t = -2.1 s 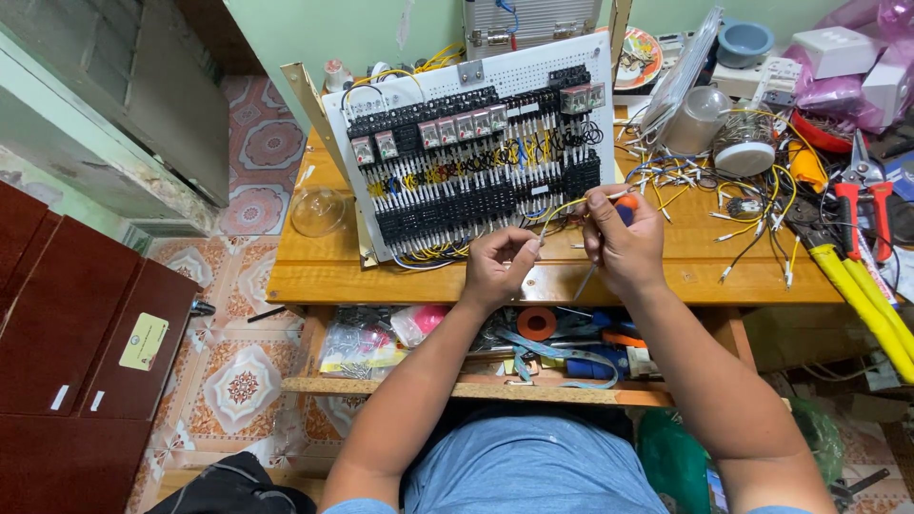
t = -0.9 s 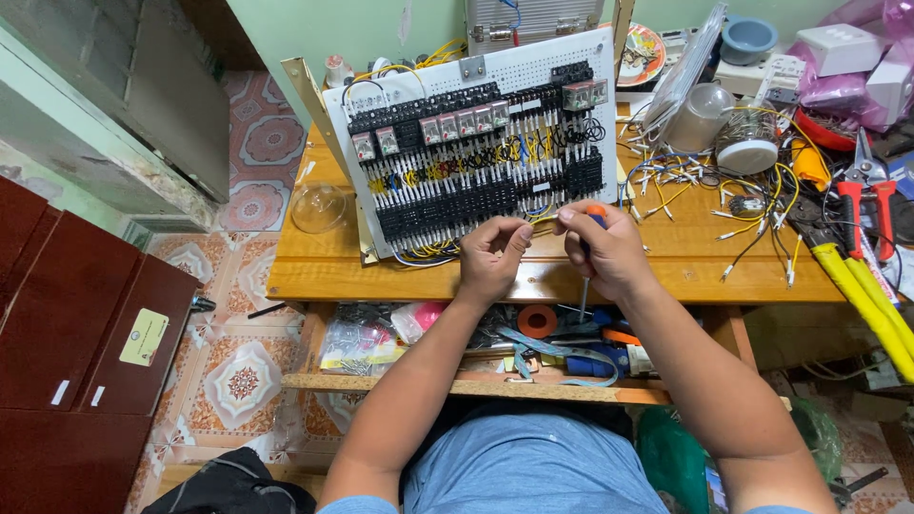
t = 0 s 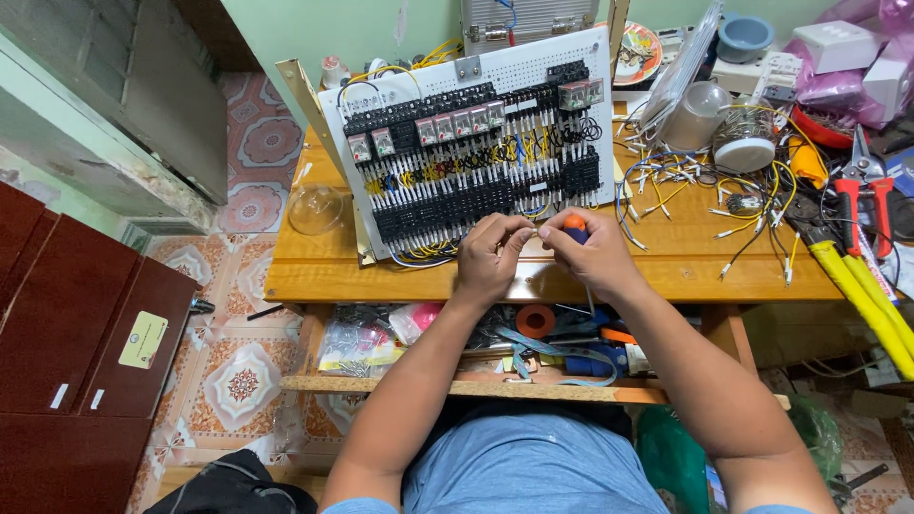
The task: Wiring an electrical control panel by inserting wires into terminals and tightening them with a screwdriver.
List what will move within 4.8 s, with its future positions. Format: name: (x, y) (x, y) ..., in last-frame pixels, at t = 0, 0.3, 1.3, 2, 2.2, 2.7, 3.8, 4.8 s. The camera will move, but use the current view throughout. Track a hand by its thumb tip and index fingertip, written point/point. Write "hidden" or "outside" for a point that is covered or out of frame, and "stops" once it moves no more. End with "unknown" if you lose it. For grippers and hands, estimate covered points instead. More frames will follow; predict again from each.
short yellow wire with white ends: (534, 228) (532, 229) (525, 235) (516, 231) (519, 230) (524, 234) (529, 216) (509, 212)
left hand: (529, 227)/(534, 226) (525, 225)/(529, 228) (523, 224)/(525, 225) (522, 223)/(526, 226) (525, 225)/(529, 222) (521, 224)/(528, 229) (518, 220)/(525, 215) (496, 227)/(514, 221)

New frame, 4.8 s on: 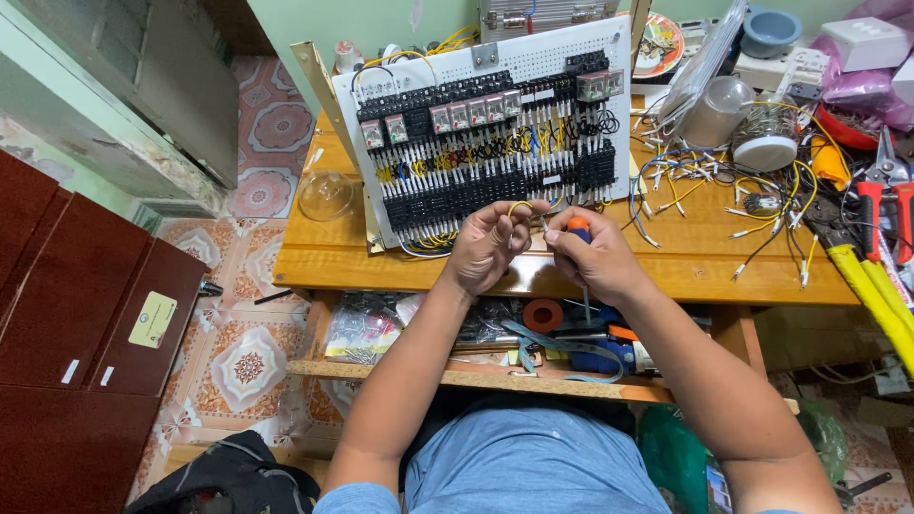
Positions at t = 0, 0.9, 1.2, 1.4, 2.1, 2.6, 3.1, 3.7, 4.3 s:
short yellow wire with white ends: (521, 203) (522, 204) (529, 208) (529, 207) (385, 58) (361, 31) (370, 37) stops
left hand: (507, 217)/(526, 212) (511, 219)/(533, 209) (518, 223)/(536, 216) (519, 215)/(533, 212) (392, 91)/(386, 81) (360, 52)/(351, 53) (365, 58)/(358, 57) stops
right hand: (548, 234)/(547, 234) (540, 246)/(542, 247) (540, 239)/(538, 230) (538, 240)/(537, 235) (552, 220)/(553, 215) (543, 229)/(542, 228) stops

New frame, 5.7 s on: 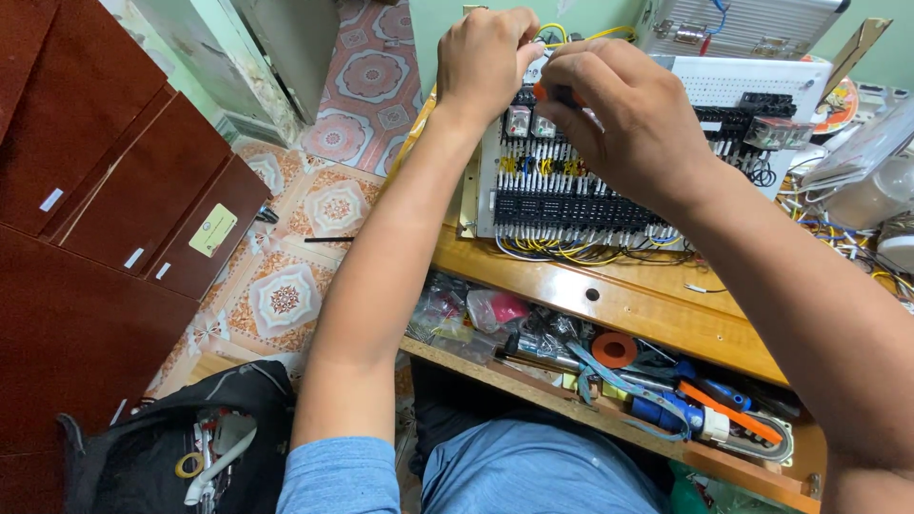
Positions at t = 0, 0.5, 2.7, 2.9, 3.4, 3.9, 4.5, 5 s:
orange and blue screwdriver: (557, 94) hidden hidden (564, 31) (587, 25) (606, 30) (620, 43) (630, 37)
short yellow wire with white ends: (554, 26) (550, 33) (546, 32) (539, 35) (556, 40) (561, 43) (578, 48) (596, 43)
left hand: (541, 46)/(526, 38) (535, 57)/(520, 40) (532, 55)/(521, 42) (529, 55)/(531, 37) (518, 59)/(537, 41) (534, 57)/(546, 42) (578, 65)/(577, 42) (596, 56)/(575, 52)
right hand: (542, 99)/(549, 78) (534, 115)/(517, 104) unknown

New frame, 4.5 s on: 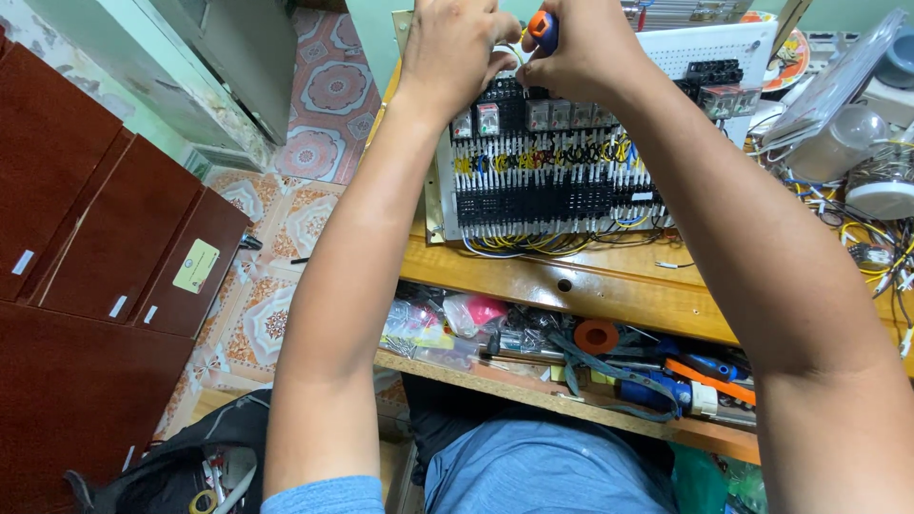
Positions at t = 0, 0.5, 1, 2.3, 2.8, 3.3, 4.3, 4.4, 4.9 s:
orange and blue screwdriver: (548, 36) (560, 26) (555, 26) hidden (543, 30) (602, 21) (671, 87) (671, 94) (655, 114)
short yellow wire with white ends: (508, 46) (527, 37) (524, 36) (492, 38) (500, 39) (520, 40) stops
left hand: (513, 62)/(507, 39) (529, 50)/(507, 49) (527, 48)/(510, 52) (462, 48)/(471, 40) (492, 44)/(485, 31) (531, 62)/(508, 55) (523, 61)/(507, 58) stops
right hand: (527, 75)/(541, 54) (540, 51)/(560, 27) (530, 44)/(558, 13) unknown

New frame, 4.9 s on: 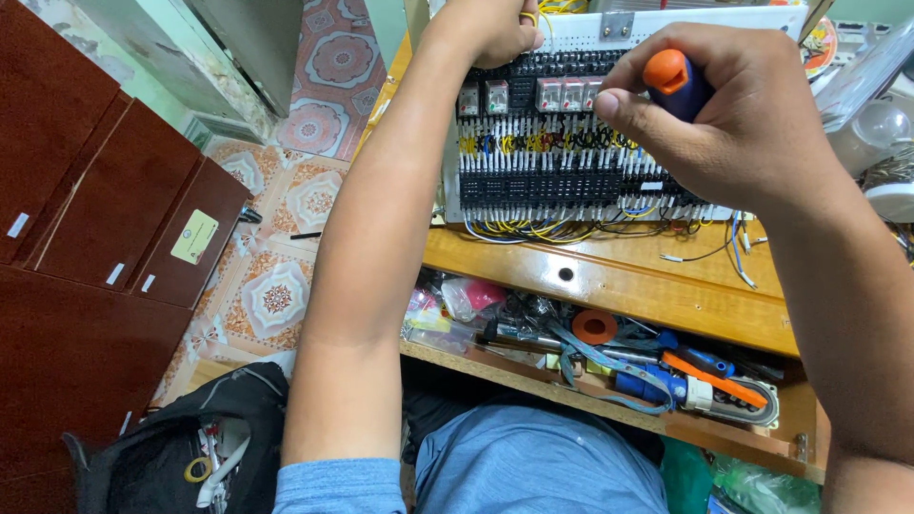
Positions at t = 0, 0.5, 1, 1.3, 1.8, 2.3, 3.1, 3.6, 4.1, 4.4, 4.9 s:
orange and blue screwdriver: (680, 91) (664, 90) (591, 64) (585, 60) hidden hidden (544, 54) (567, 85) (592, 117) (607, 137) (707, 267)
left hand: (537, 42)/(524, 30) (534, 43)/(531, 35) (539, 45)/(534, 25) (539, 44)/(534, 23) (520, 32)/(532, 27) (516, 35)/(526, 31) (508, 39)/(528, 33) (509, 37)/(526, 30) (507, 38)/(526, 33) (532, 30)/(530, 28) (532, 24)/(518, 28)
right hand: (602, 99)/(613, 99) (593, 107)/(644, 63) (577, 68)/(596, 36) (569, 65)/(585, 34) (543, 66)/(538, 60) (514, 76)/(538, 19) (541, 52)/(530, 41) (537, 51)/(521, 16) (518, 76)/(535, 49) (576, 137)/(617, 113) (722, 258)/(722, 254)

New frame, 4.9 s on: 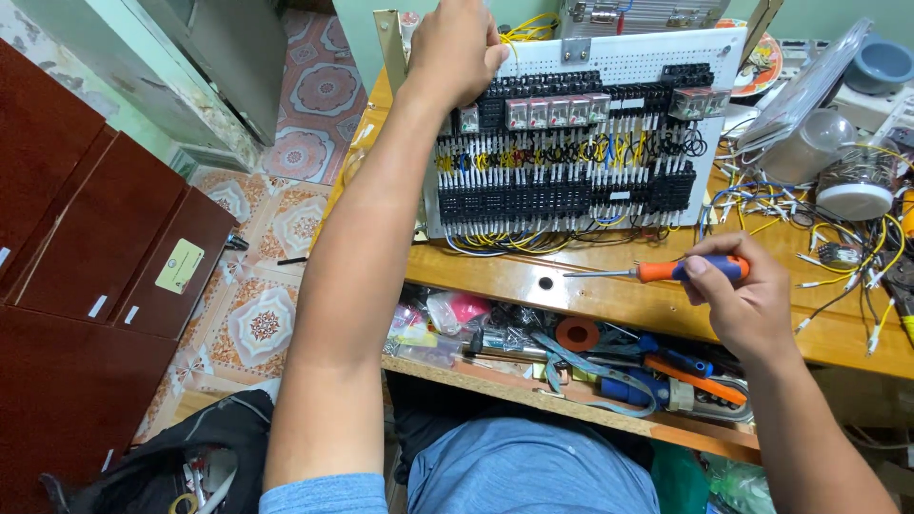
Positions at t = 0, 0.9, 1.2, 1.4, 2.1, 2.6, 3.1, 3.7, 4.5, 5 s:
orange and blue screwdriver: (680, 270) (664, 265) (659, 266) (657, 267) (681, 281) (568, 78) (542, 68) (544, 66) (619, 8) hidden
short yellow wire with white ends: (507, 43) (485, 35) (482, 34) (480, 34) (475, 36) (477, 36) (474, 37) (473, 37) (474, 37) (472, 27)
left hand: (503, 51)/(491, 55) (453, 35)/(466, 39) (446, 40)/(435, 34) (422, 59)/(444, 42) (427, 57)/(443, 38) (430, 61)/(438, 32) (441, 61)/(439, 39) (420, 52)/(433, 39) (433, 58)/(427, 41) (438, 15)/(410, 8)
right hand: (692, 261)/(692, 257) (690, 252)/(692, 257) (682, 254)/(684, 260) (679, 255)/(681, 260) (679, 238)/(674, 254) (552, 95)/(529, 40) (529, 91)/(501, 57) (530, 88)/(507, 54) (591, 12)/(595, 6) unknown

